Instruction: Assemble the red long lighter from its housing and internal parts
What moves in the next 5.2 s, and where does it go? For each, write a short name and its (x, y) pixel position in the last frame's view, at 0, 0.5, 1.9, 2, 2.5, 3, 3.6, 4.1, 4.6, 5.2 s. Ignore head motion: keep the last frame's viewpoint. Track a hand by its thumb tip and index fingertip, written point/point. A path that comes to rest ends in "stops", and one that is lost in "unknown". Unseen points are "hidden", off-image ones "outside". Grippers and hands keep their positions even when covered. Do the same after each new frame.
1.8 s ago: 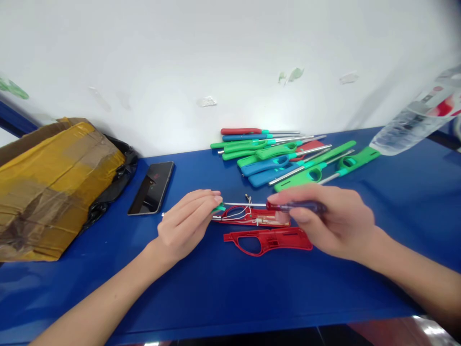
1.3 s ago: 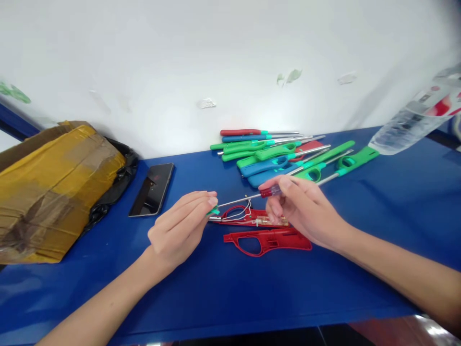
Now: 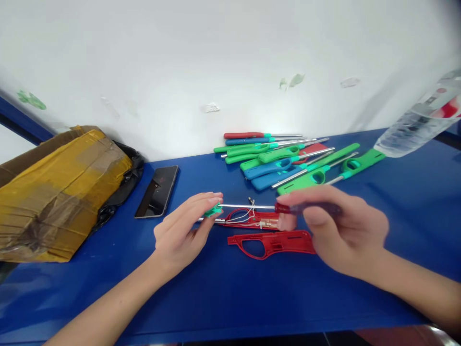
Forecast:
red-handled screwdriver: (281, 208) (275, 195) (273, 195) (272, 196) (283, 215) (275, 227) (280, 195) (274, 195) (287, 181) (263, 194)
small green plastic trigger: (214, 211) (222, 219) (220, 218) (220, 219) (216, 209) (223, 213) (228, 216) (225, 222) (221, 215) (223, 209)
left hand: (213, 211)/(223, 202) (222, 218)/(234, 214) (218, 215)/(231, 210) (219, 216)/(229, 211) (214, 210)/(224, 204) (218, 213)/(231, 206) (224, 217)/(239, 211) (225, 222)/(237, 215) (228, 218)/(234, 211) (229, 215)/(231, 208)
right hand: (299, 208)/(281, 202) (293, 180)/(273, 193) (289, 180)/(272, 193) (288, 180)/(271, 192) (298, 220)/(278, 211) (285, 251)/(271, 238) (298, 181)/(277, 194) (290, 178)/(274, 191) (306, 158)/(290, 173) (271, 202)/(260, 193)

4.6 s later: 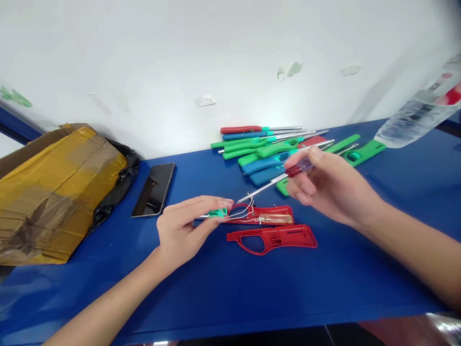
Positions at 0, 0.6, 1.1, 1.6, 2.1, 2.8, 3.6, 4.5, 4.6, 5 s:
red-handled screwdriver: (285, 175) (262, 189) (239, 189) stops
small green plastic trigger: (218, 212) (219, 206) (230, 225) (237, 237) (240, 238) (240, 239) (241, 241) stops
left hand: (225, 215)/(231, 208) (226, 212)/(228, 204) (231, 232)/(237, 234) (236, 228)/(255, 248) (239, 228)/(253, 252) (241, 227)/(251, 254) (242, 231)/(251, 254) (251, 237)/(255, 257) (250, 238)/(257, 257) (245, 236)/(256, 255)
right hand: (305, 150)/(289, 167) (270, 197)/(259, 188) (262, 225)/(254, 226) (257, 230)/(248, 226) (255, 233)/(249, 233) (256, 232)/(248, 234) (258, 230)/(256, 237) (261, 234)/(264, 246) (263, 232)/(265, 244) (263, 234)/(264, 241)

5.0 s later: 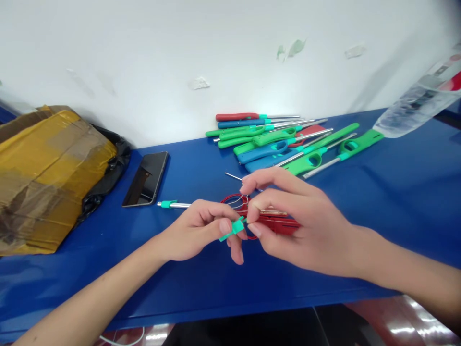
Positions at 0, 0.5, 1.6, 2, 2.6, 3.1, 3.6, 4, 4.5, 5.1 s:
small green plastic trigger: (235, 228) (235, 229) (228, 206) (225, 206) (229, 211) (220, 191) (209, 184) (204, 187) stops
left hand: (236, 223)/(247, 243) (238, 224)/(248, 242) (233, 204)/(240, 214) (230, 204)/(237, 213) (232, 211)/(236, 221) (225, 195)/(226, 199) (215, 188)/(213, 184) (218, 188)/(217, 173) (233, 202)/(235, 200) (210, 183)/(213, 187)
right hand: (255, 221)/(256, 228) (251, 223)/(251, 230) (245, 203)/(244, 207) (240, 201)/(237, 208) (243, 205)/(241, 216) (261, 180)/(263, 185) (263, 180)/(262, 183) (261, 186)/(261, 189) (248, 194)/(247, 196) (254, 184)/(250, 187)

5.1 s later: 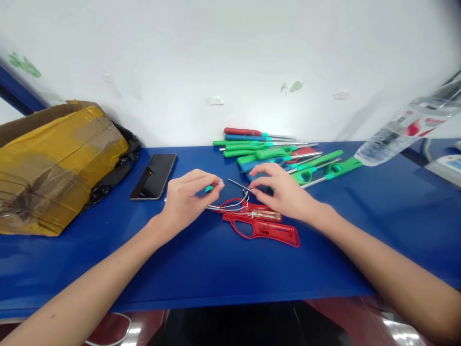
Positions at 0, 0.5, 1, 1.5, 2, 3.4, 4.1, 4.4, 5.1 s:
black piezo igniter with white wire: (246, 193) (244, 192) (232, 190) (234, 195) (235, 193) (237, 189) (251, 194) stops
left hand: (219, 184)/(221, 188) (221, 187)/(222, 189) (225, 190)/(227, 189) (228, 193)/(229, 193) (228, 193)/(229, 193) (234, 194)/(234, 195) (231, 191)/(231, 192) (231, 196)/(230, 196) (246, 211)/(246, 214)
right hand: (254, 191)/(250, 193) (245, 195)/(244, 195) (241, 190)/(237, 190) (242, 198)/(238, 195) (242, 197)/(240, 193) (247, 183)/(239, 186) (251, 180)/(249, 178) (251, 182)/(249, 179) (246, 185)/(244, 183)

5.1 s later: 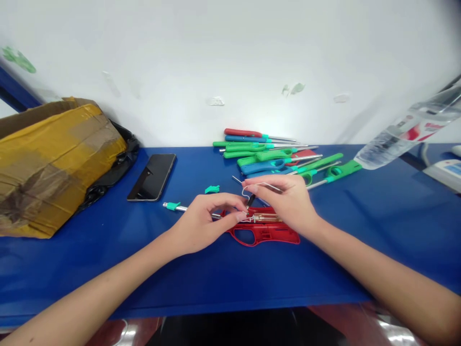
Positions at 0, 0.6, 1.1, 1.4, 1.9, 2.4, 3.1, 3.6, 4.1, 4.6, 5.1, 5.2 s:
black piezo igniter with white wire: (251, 200) (245, 199) (241, 197) (243, 195) (243, 197) (243, 190) (247, 181) (249, 178) (251, 177) (251, 188) (251, 194) (251, 192)
left hand: (247, 215)/(247, 217) (239, 197)/(239, 202) (235, 194)/(237, 198) (233, 197)/(235, 198) (234, 199)/(236, 199) (234, 200)/(236, 201) (236, 210)/(240, 207) (242, 216)/(245, 217) (228, 202)/(230, 200) (222, 205)/(224, 205) (220, 214)/(225, 207) (223, 222)/(227, 212)
right hand: (247, 188)/(245, 186) (246, 190)/(243, 188) (247, 197)/(243, 186) (253, 198)/(252, 189) (251, 198)/(250, 200) (253, 192)/(253, 191) (258, 186)/(257, 183) (262, 182)/(258, 181) (265, 180)/(258, 184) (258, 190)/(247, 182) (260, 194)/(246, 188) (259, 195)/(249, 189)

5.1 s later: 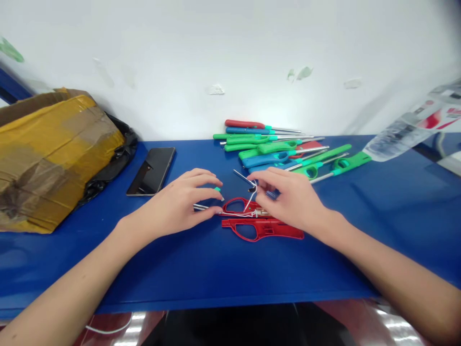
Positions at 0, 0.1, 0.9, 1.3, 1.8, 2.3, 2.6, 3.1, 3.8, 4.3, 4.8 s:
black piezo igniter with white wire: (253, 188) (252, 186) (251, 187) (255, 187) (254, 195) (256, 203) (256, 203) (254, 204) (257, 196) stops
left hand: (220, 209)/(225, 201) (223, 217)/(227, 207) (227, 208)/(232, 207) (222, 196)/(225, 196) (220, 209)/(226, 208) (220, 207)/(225, 202) (224, 206)/(228, 200) (232, 212)/(240, 201) (218, 191)/(225, 188) (239, 216)/(240, 213) (227, 197)/(231, 194)
right hand: (262, 188)/(247, 182) (261, 189)/(251, 183) (258, 190)/(248, 182) (260, 187)/(256, 191) (257, 193)/(250, 195) (254, 199)/(248, 204) (252, 200)/(246, 203) (250, 202)/(247, 203) (252, 193)/(249, 193) (252, 192)/(249, 193) (251, 193)/(247, 190)

